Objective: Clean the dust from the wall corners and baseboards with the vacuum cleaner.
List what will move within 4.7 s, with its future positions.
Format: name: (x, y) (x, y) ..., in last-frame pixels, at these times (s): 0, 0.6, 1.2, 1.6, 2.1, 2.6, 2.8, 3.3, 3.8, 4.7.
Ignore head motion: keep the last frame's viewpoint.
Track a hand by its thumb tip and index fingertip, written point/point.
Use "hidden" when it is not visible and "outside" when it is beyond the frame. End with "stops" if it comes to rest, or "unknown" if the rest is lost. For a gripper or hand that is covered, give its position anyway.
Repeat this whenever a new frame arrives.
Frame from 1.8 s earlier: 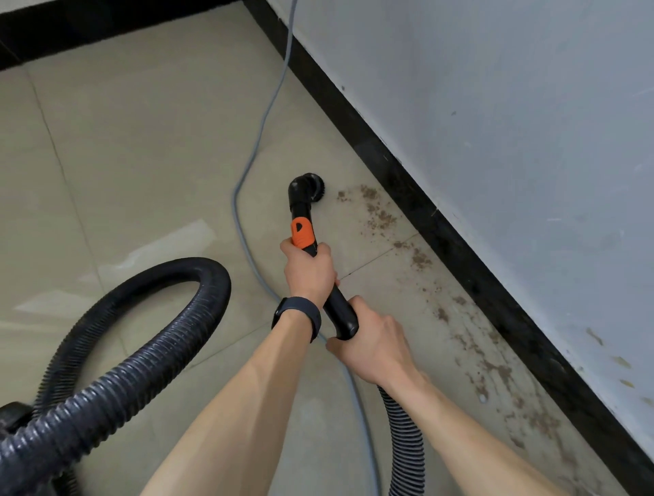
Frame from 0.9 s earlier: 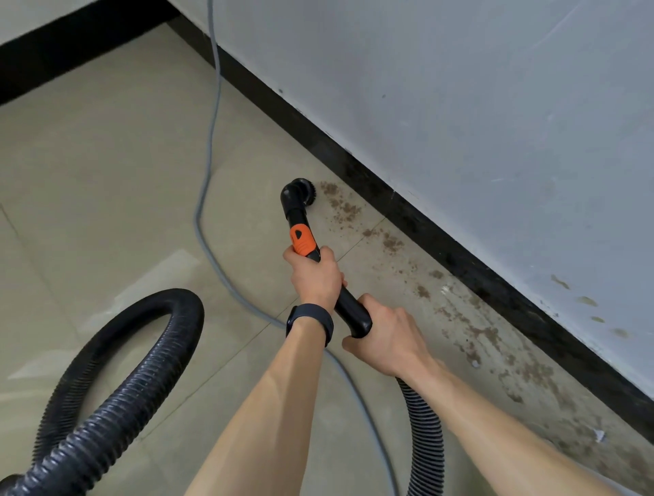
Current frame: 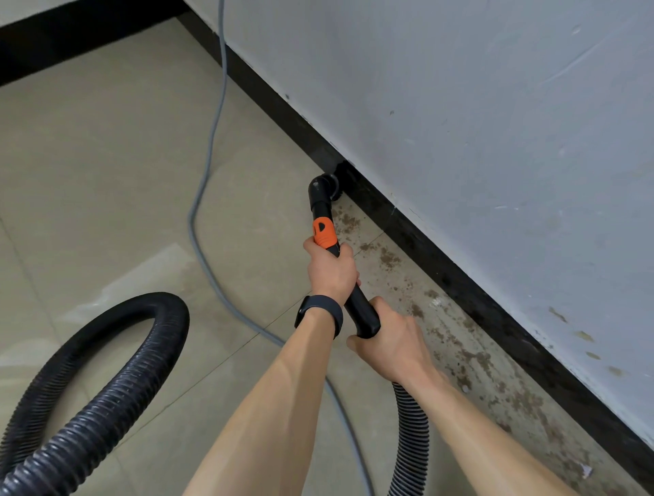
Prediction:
black vacuum wand with orange slider, brush nozzle and hose: (328, 241) (285, 258) (289, 298) (316, 277) (303, 272) (325, 263) (331, 259) (319, 270) (281, 324) (330, 298)
left hand: (342, 246)/(327, 240) (302, 262)/(288, 258) (308, 303)/(292, 296) (333, 287)/(317, 277) (330, 280)/(305, 279) (344, 274)/(323, 269) (351, 272)/(331, 267) (344, 288)/(321, 276) (309, 343)/(283, 325) (353, 319)/(330, 297)
right hand: (355, 339)/(371, 326) (319, 358)/(336, 342) (340, 404)/(357, 386) (347, 384)/(362, 365) (334, 376)/(348, 360) (349, 366)/(362, 351) (355, 361)/(368, 348) (345, 374)/(362, 358) (328, 441)/(345, 419) (364, 406)/(384, 393)

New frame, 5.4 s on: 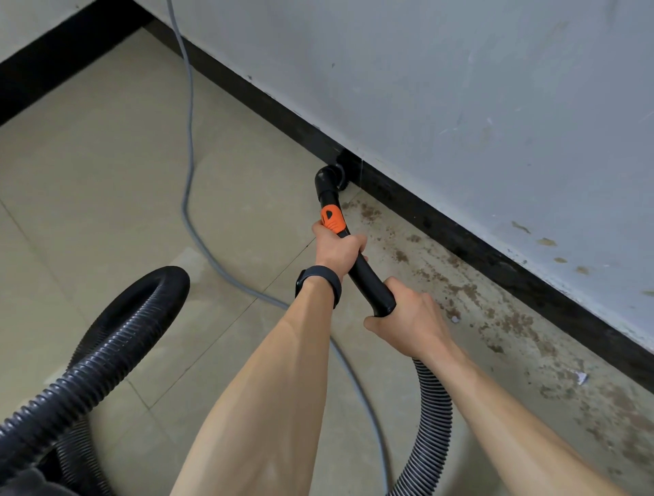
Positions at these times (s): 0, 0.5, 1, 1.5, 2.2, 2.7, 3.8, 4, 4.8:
black vacuum wand with orange slider, brush nozzle and hose: (337, 227) (300, 248) (306, 285) (332, 266) (359, 242) (327, 271) (347, 289) (356, 277) (374, 265)
left hand: (360, 246)/(338, 228) (325, 262)/(304, 249) (331, 300)/(311, 285) (356, 284)/(336, 268) (381, 261)/(361, 243) (350, 288)/(330, 271) (374, 303)/(350, 289) (379, 291)/(358, 276) (391, 278)/(373, 265)
right hand: (372, 318)/(386, 306) (343, 338)/(358, 321) (364, 379)/(377, 358) (381, 362)/(395, 345) (399, 337)/(415, 324) (376, 364)/(387, 347) (398, 388)/(413, 371) (400, 376)/(418, 362) (407, 366)/(423, 357)

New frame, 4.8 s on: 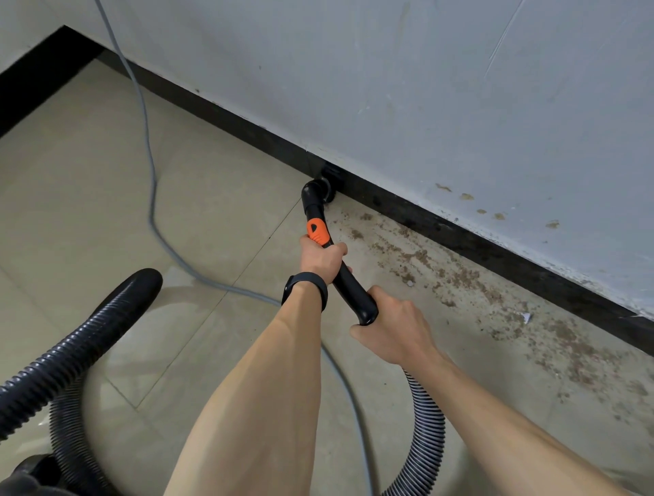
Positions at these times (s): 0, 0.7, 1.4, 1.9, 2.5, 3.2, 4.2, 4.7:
black vacuum wand with orange slider, brush nozzle and hose: (323, 240) (299, 287) (335, 276) (345, 263) (310, 284) (364, 278) (334, 289) (346, 321)
left hand: (342, 251)/(325, 242) (323, 291)/(303, 283) (357, 281)/(338, 275) (363, 269)/(333, 253) (332, 290)/(302, 279) (384, 286)/(352, 272) (351, 292)/(327, 283) (365, 323)/(341, 310)
right hand: (361, 325)/(373, 314) (358, 370)/(366, 350) (386, 369)/(400, 352) (390, 355)/(404, 342) (365, 373)/(374, 354) (414, 373)/(426, 358) (399, 380)/(408, 358) (415, 410)/(421, 386)

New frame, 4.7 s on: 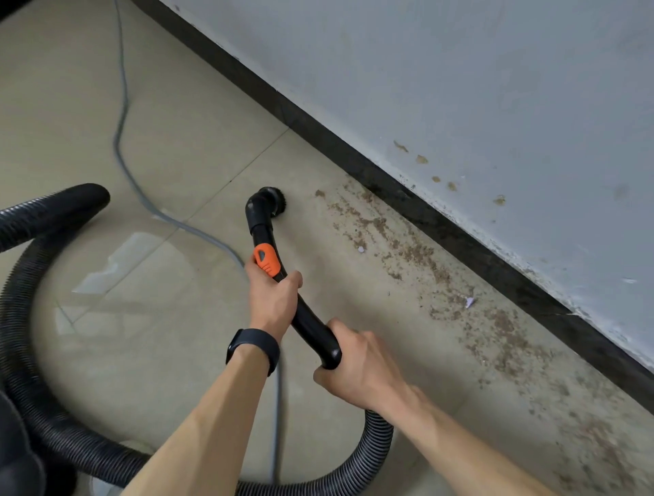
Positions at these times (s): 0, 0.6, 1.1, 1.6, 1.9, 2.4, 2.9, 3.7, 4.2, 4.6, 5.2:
black vacuum wand with orange slider, brush nozzle and hose: (274, 270) (292, 275) (304, 264) (320, 254) (326, 247) (326, 239) (293, 300) (331, 275) (348, 263) (344, 253) (306, 303)
left hand: (296, 276)/(275, 260) (315, 280)/(290, 269) (327, 270)/(302, 256) (342, 262)/(319, 247) (349, 255)/(326, 240) (347, 248)/(324, 229) (319, 306)/(297, 294) (354, 282)/(327, 265) (370, 271)/(346, 252) (366, 261)/(340, 243) (331, 307)/(306, 293)
right hand: (324, 366)/(334, 345) (344, 378)/(357, 356) (349, 364)/(364, 347) (359, 354)/(373, 342) (361, 344)/(374, 333) (354, 343)/(366, 330) (349, 412)/(363, 389) (369, 390)/(390, 373) (378, 376)/(398, 362) (374, 363)/(391, 348) (364, 412)/(383, 392)

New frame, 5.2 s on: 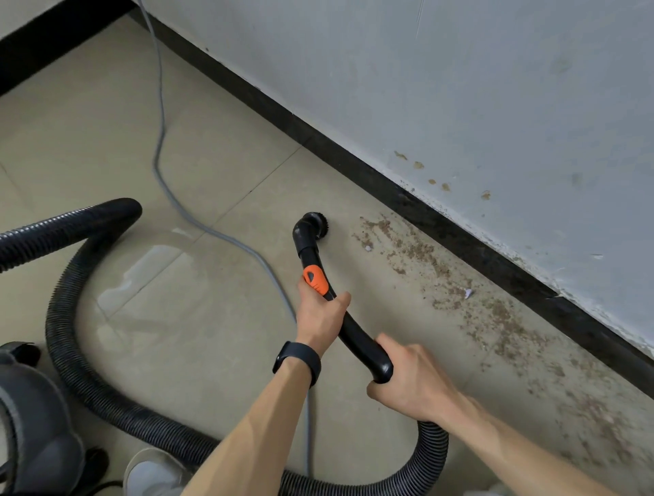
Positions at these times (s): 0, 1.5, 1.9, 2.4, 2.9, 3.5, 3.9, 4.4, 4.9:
black vacuum wand with orange slider, brush nozzle and hose: (322, 289) (369, 281) (387, 273) (349, 306) (364, 324) (380, 303) (395, 290) (372, 291) (361, 336)
left hand: (343, 293)/(321, 283) (387, 287)/(364, 270) (404, 280)/(382, 261) (369, 311)/(347, 293) (384, 330)/(358, 310) (398, 311)/(373, 289) (414, 298)/(389, 278) (392, 298)/(369, 281) (380, 341)/(354, 319)
right hand: (376, 384)/(392, 364) (407, 382)/(423, 368) (416, 373)/(433, 363) (399, 412)/(413, 391) (413, 435)/(427, 415) (421, 410)/(435, 395) (429, 397)/(443, 385) (413, 395)/(428, 378) (413, 449)/(431, 430)

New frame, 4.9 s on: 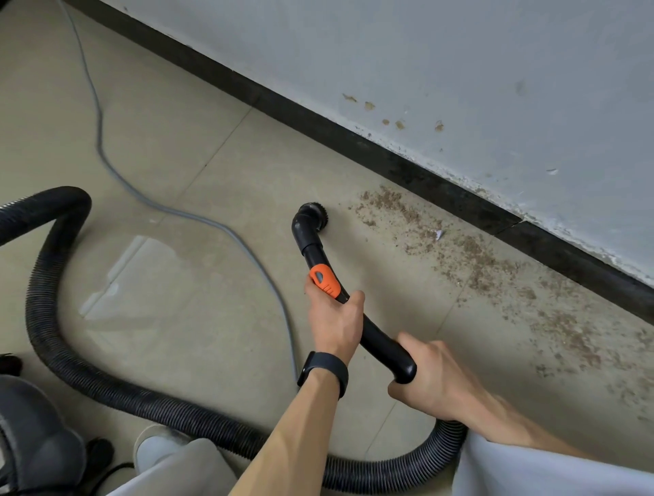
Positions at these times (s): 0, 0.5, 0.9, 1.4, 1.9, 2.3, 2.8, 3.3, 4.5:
black vacuum wand with orange slider, brush nozzle and hose: (334, 290) (353, 274) (363, 264) (378, 245) (352, 265) (353, 307) (372, 300) (388, 277) (309, 211)
left hand: (354, 292)/(327, 276) (372, 277)/(343, 259) (383, 267)/(354, 248) (397, 249)/(369, 230) (373, 267)/(346, 249) (373, 306)/(345, 288) (391, 301)/(367, 283) (407, 279)/(380, 259) (332, 212)/(330, 226)
right hand: (396, 386)/(409, 366) (407, 373)/(414, 353) (413, 362)/(423, 346) (417, 344)/(429, 329) (404, 362)/(412, 342) (417, 405)/(425, 385) (431, 404)/(442, 385) (440, 380)/(450, 362) (342, 295)/(354, 276)

